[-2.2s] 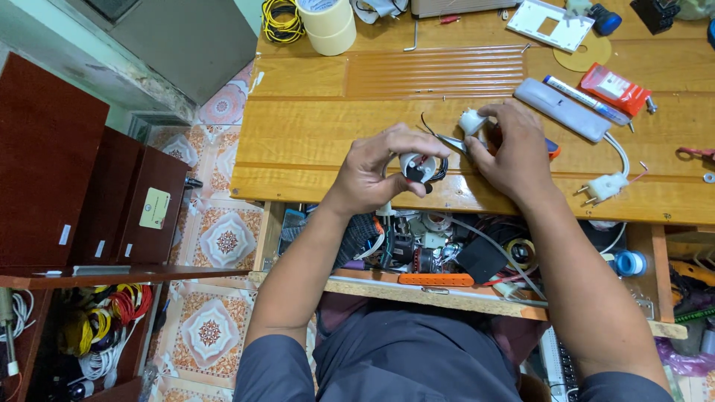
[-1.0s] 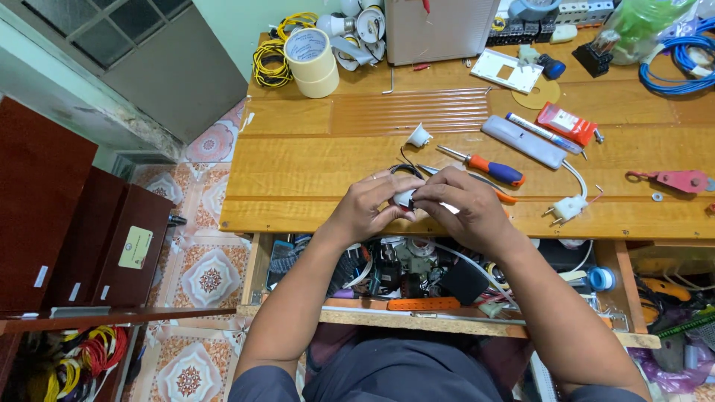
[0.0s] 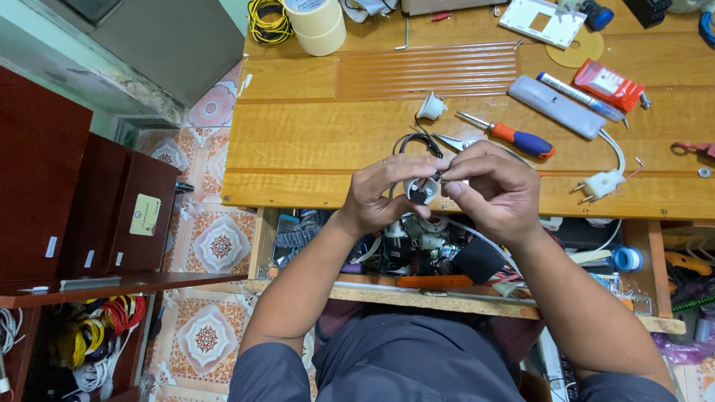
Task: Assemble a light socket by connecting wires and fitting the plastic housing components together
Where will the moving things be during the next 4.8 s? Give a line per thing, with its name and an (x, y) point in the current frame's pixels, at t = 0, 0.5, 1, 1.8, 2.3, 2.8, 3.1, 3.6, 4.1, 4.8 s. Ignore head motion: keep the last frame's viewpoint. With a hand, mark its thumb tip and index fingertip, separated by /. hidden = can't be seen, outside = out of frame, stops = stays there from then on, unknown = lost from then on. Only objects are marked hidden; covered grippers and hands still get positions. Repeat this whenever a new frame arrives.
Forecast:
white socket housing with red switch and cord: (420, 190) (416, 189) (411, 188) (403, 168) (393, 166) (389, 162) (386, 160) (368, 145) (372, 149) (387, 166)
white bulb socket insert with brass thread: (431, 107) (431, 107) (431, 107) (431, 107) (431, 107) (431, 107) (431, 107) (420, 112) (431, 120) (462, 136)
left hand: (440, 216)/(440, 171) (433, 214)/(431, 170) (429, 209)/(426, 167) (430, 177)/(425, 158) (425, 173)/(416, 155) (420, 168)/(410, 153) (413, 166)/(410, 151) (397, 148)/(391, 136) (402, 152)/(396, 139) (421, 167)/(413, 156)
right hand: (445, 184)/(446, 175) (446, 185)/(448, 175) (448, 184)/(450, 176) (440, 165)/(438, 160) (434, 167)/(429, 162) (429, 160)/(434, 136) (444, 147)/(452, 114) (418, 129)/(420, 95) (435, 129)/(445, 88) (475, 138)/(465, 117)

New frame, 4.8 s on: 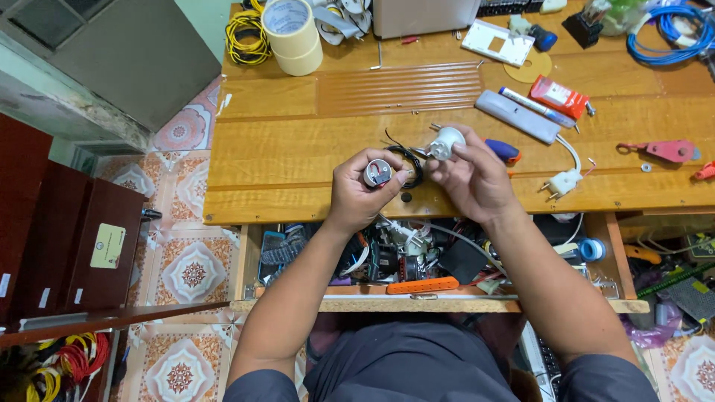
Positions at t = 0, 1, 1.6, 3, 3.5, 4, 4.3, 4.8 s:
white socket housing with red switch and cord: (378, 173) (334, 151) (341, 152) (328, 151) stops
white bulb socket insert with brass thread: (446, 143) (480, 122) (401, 149) (369, 154) stops
left hand: (410, 173)/(402, 163) (363, 139)/(353, 135) (380, 150)/(369, 140) (357, 147)/(348, 142) (360, 151)/(349, 145) stops
right hand: (456, 145)/(444, 128) (485, 129)/(489, 113) (398, 166)/(403, 127) (418, 117)/(420, 112) (400, 139)/(400, 130) (383, 157)/(381, 152) stops

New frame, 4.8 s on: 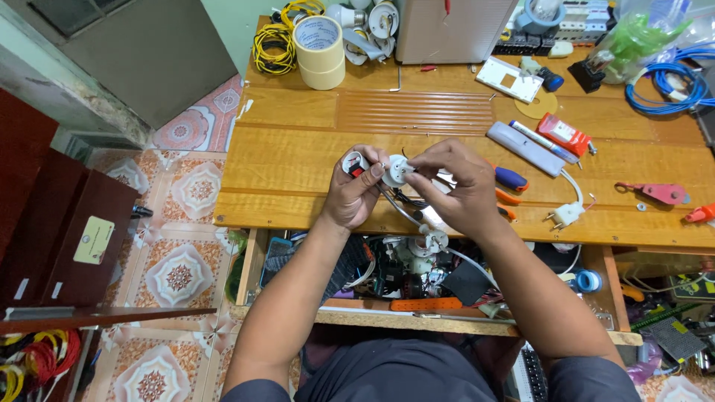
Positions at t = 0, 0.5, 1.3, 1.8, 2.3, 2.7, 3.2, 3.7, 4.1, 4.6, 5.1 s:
white socket housing with red switch and cord: (355, 164) (366, 171) (379, 175) (380, 177) (376, 172) (377, 173) (379, 176) (374, 173) (398, 190) stops
white bulb socket insert with brass thread: (397, 170) (413, 185) (422, 194) (420, 199) (423, 188) (430, 177) (427, 194) (432, 184) (432, 182) (425, 185) (425, 188)
left hand: (384, 164)/(376, 158) (395, 176)/(388, 170) (411, 181)/(402, 173) (416, 182)/(406, 177) (410, 173)/(401, 169) (408, 172)/(401, 165) (413, 178)/(404, 173) (407, 171)/(400, 166) (421, 186)/(421, 175) stops
right hand: (404, 174)/(406, 163) (401, 199)/(404, 163) (409, 206)/(423, 193) (410, 208)/(433, 191) (416, 196)/(429, 172) (424, 184)/(441, 165) (403, 201)/(429, 178) (420, 190)/(433, 169) (421, 188)/(432, 169) (420, 193)/(426, 171) (418, 196)/(424, 173)

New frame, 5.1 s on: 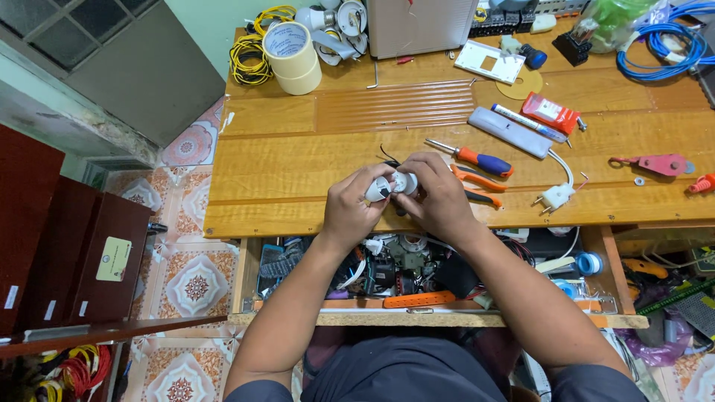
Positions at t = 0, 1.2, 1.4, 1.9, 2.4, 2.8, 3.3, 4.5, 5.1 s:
white socket housing with red switch and cord: (378, 190) (365, 187) (353, 183) (349, 178) (350, 179) (351, 177) (350, 178) (366, 189) (366, 189)
left hand: (394, 185)/(394, 171) (397, 178)/(387, 156) (387, 175)/(378, 157) (378, 169)/(379, 165) (379, 169)/(381, 167) (380, 168)/(382, 168) (380, 168)/(381, 166) (397, 180)/(392, 168) (398, 180)/(393, 169)
right hand: (398, 192)/(400, 169) (409, 181)/(407, 154) (400, 186)/(399, 155) (389, 195)/(393, 157) (391, 192)/(396, 157) (392, 193)/(396, 157) (392, 191)/(395, 157) (411, 178)/(403, 160) (411, 180)/(403, 162)

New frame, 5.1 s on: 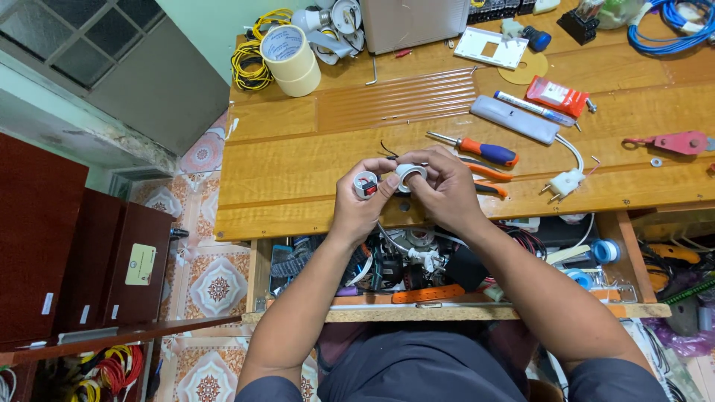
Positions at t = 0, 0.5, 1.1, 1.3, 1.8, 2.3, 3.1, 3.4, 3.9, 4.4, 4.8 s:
white socket housing with red switch and cord: (365, 184) (370, 187) (361, 185) (367, 192) (381, 204) (392, 200) (360, 188) (356, 179) (375, 179) (382, 178) (381, 177)
left hand: (397, 174)/(391, 163) (404, 183)/(393, 164) (393, 175)/(384, 159) (400, 181)/(385, 162) (412, 187)/(399, 166) (416, 188)/(415, 161) (400, 200)/(370, 152) (382, 201)/(360, 168) (396, 206)/(391, 167) (397, 204)/(398, 159) (397, 204)/(394, 161)
right hand: (410, 173)/(401, 155) (412, 171)/(402, 153) (396, 185)/(393, 147) (394, 187)/(400, 150) (398, 187)/(413, 156) (407, 183)/(427, 151) (407, 188)/(436, 162) (402, 200)/(430, 173) (404, 202)/(428, 178) (404, 195)/(424, 176) (405, 192)/(423, 175)

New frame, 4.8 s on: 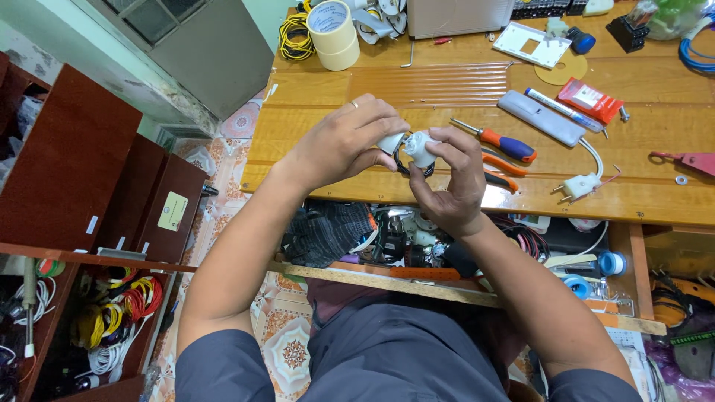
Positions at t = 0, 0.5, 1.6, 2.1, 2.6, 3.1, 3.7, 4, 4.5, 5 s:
white socket housing with red switch and cord: (391, 142) (396, 143) (390, 127) (389, 119) (403, 135) (407, 137) (407, 140) (406, 139) (399, 139) (397, 137)
left hand: (402, 169)/(405, 129) (404, 168)/(408, 130) (396, 153)/(401, 115) (399, 144)/(407, 106) (413, 157)/(422, 118) (412, 161)/(426, 120) (414, 163)/(427, 123) (415, 159)/(422, 126) (412, 156)/(410, 135) (407, 155)/(410, 129)
right hand: (412, 161)/(429, 144) (412, 161)/(428, 144) (413, 161)/(431, 143) (412, 164)/(433, 136) (415, 164)/(437, 131) (417, 161)/(435, 133) (412, 161)/(436, 132) (411, 161)/(434, 132) (414, 161)/(426, 140) (412, 165)/(437, 132)

